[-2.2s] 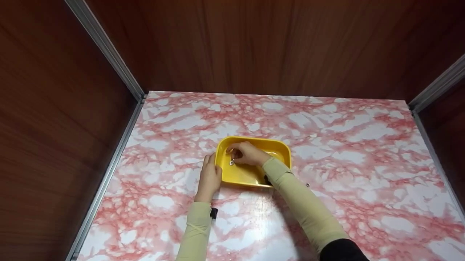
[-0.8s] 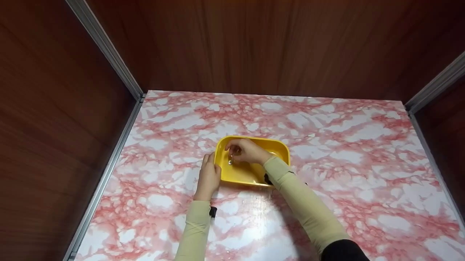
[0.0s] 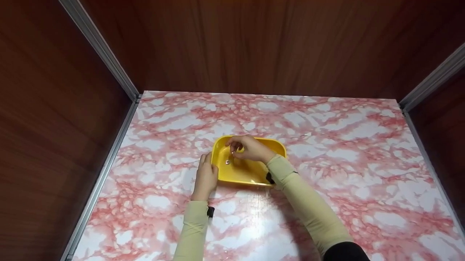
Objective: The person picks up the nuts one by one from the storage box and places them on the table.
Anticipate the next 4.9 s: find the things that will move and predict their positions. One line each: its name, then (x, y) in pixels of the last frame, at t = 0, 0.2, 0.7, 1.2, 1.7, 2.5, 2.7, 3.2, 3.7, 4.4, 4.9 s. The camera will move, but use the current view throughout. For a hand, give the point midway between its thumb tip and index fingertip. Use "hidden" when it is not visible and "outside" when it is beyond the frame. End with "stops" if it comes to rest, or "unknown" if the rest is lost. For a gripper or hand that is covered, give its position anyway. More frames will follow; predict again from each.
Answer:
small metal nut: (232, 153) (233, 152) (234, 152) (236, 151) (240, 149) (244, 149) (245, 148) (248, 149) (252, 151) (258, 153) (262, 155)
right hand: (234, 148) (234, 148) (235, 147) (236, 146) (239, 145) (245, 144) (245, 144) (249, 144) (253, 147) (259, 149) (262, 151)

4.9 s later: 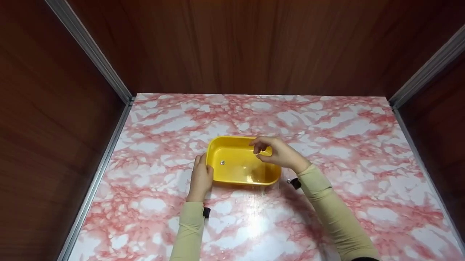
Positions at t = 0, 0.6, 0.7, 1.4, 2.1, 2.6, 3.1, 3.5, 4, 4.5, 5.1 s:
small metal nut: (256, 154) (261, 155) (262, 155) (267, 158) (277, 160) (282, 162) (291, 166) (297, 169) (300, 172) (305, 176) (307, 179)
right hand: (257, 150) (262, 150) (263, 151) (268, 153) (277, 154) (283, 156) (290, 160) (298, 163) (301, 165) (307, 170) (309, 173)

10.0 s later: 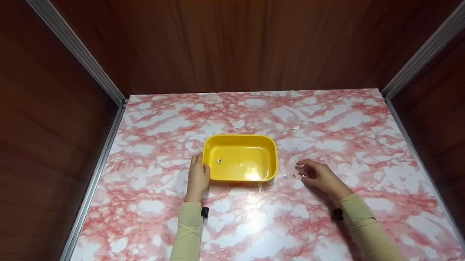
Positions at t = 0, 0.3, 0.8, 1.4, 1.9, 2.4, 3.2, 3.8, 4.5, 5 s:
right hand: (302, 169) (302, 170) (304, 169) (305, 164) (301, 159) (295, 153) (285, 146) (277, 141) (272, 140) (267, 139)

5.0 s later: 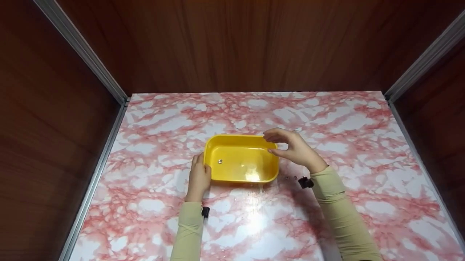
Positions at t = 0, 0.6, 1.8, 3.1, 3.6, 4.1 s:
right hand: (270, 140) (260, 139) (245, 141) (235, 143) (232, 143) (229, 143)

